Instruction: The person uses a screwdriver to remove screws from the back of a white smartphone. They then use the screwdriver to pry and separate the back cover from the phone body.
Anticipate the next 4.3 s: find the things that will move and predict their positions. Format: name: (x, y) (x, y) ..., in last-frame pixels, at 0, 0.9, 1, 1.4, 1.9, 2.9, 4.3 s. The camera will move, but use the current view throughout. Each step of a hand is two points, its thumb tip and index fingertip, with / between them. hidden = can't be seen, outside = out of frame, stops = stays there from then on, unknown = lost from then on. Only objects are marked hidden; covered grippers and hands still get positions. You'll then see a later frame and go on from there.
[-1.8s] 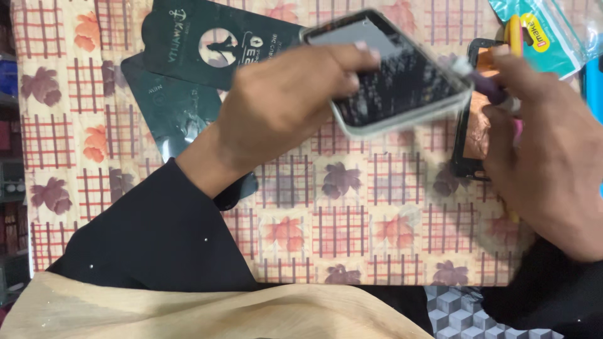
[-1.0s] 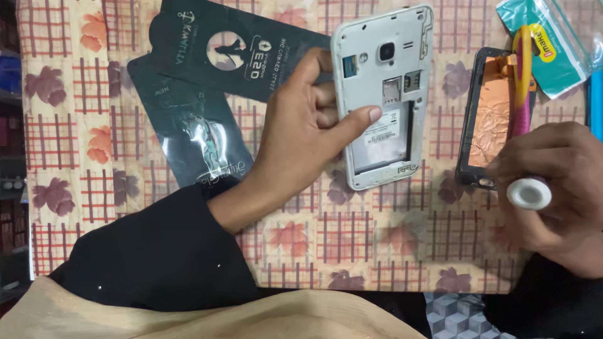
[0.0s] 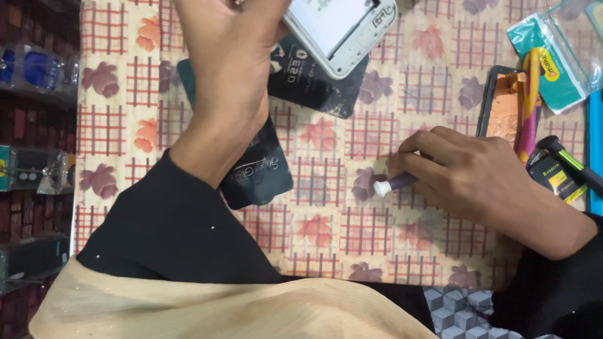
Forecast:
white smartphone: (328, 14) (332, 9) (338, 13) (372, 65) (394, 155) (405, 169) (405, 170)
purple and white screwdriver: (405, 180) (411, 56) (422, 51) (528, 56) (548, 129) (530, 175) (520, 194)
left hand: outside/(270, 11) outside outside (369, 60)/(356, 22) (391, 147)/(393, 115) (404, 155)/(405, 128) (404, 156)/(401, 146)
right hand: (409, 169)/(403, 167) (396, 65)/(399, 43) (405, 63)/(406, 45) (500, 79)/(503, 59) (529, 139)/(545, 122) (525, 194)/(483, 163) (514, 205)/(469, 178)

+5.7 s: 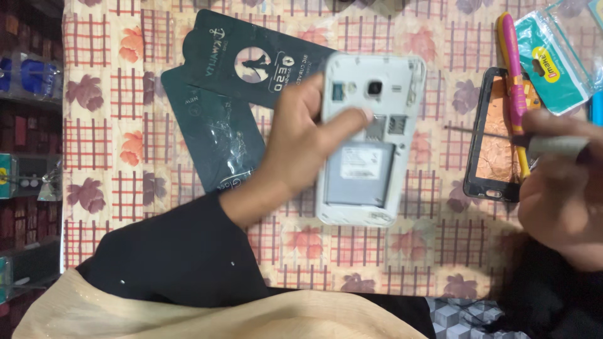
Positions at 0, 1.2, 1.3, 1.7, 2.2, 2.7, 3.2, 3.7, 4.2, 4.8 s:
white smartphone: (367, 139) (370, 130) (371, 134) (365, 131) (347, 110) (338, 101) (390, 152) (413, 162) (406, 175) (404, 169)
purple and white screwdriver: (570, 148) (522, 74) (524, 69) (532, 60) (543, 59) (523, 79) (490, 275) (521, 285) (540, 290) (541, 304)
left hand: (364, 115)/(366, 105) (372, 111)/(381, 100) (372, 117)/(382, 105) (362, 110)/(374, 107) (338, 73)/(356, 75) (324, 58)/(336, 58) (383, 128)/(394, 113) (409, 168)/(402, 124) (399, 192)/(391, 143) (413, 208)/(384, 133)
right hand: (540, 154)/(543, 141) (457, 82)/(493, 61) (461, 77)/(487, 64) (484, 63)/(519, 44) (496, 64)/(519, 51) (499, 101)/(548, 71) (473, 295)/(450, 245) (496, 292)/(507, 257) (487, 312)/(502, 267) (511, 302)/(515, 281)

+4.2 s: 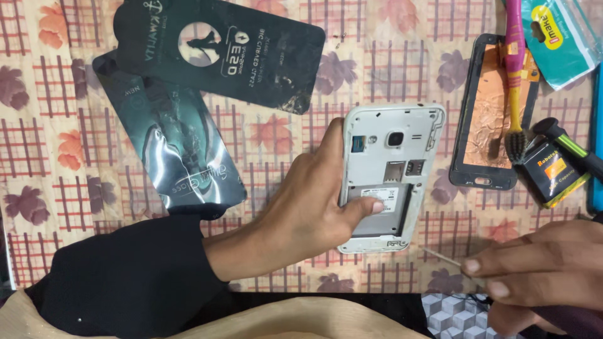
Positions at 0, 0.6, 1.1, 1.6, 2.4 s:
white smartphone: (389, 179) (386, 172) (412, 191) (402, 171) (409, 168)
purple and white screwdriver: (532, 301) (531, 308) (536, 283) (532, 298) (481, 307)
left hand: (381, 199)/(371, 142) (396, 219)/(365, 129) (389, 236)/(364, 113) (378, 228)/(354, 110) (374, 224)/(362, 109)
right hand: (475, 320)/(493, 278) (499, 305)/(505, 285) (502, 289)/(523, 266) (492, 306)/(512, 278) (475, 319)/(448, 281)

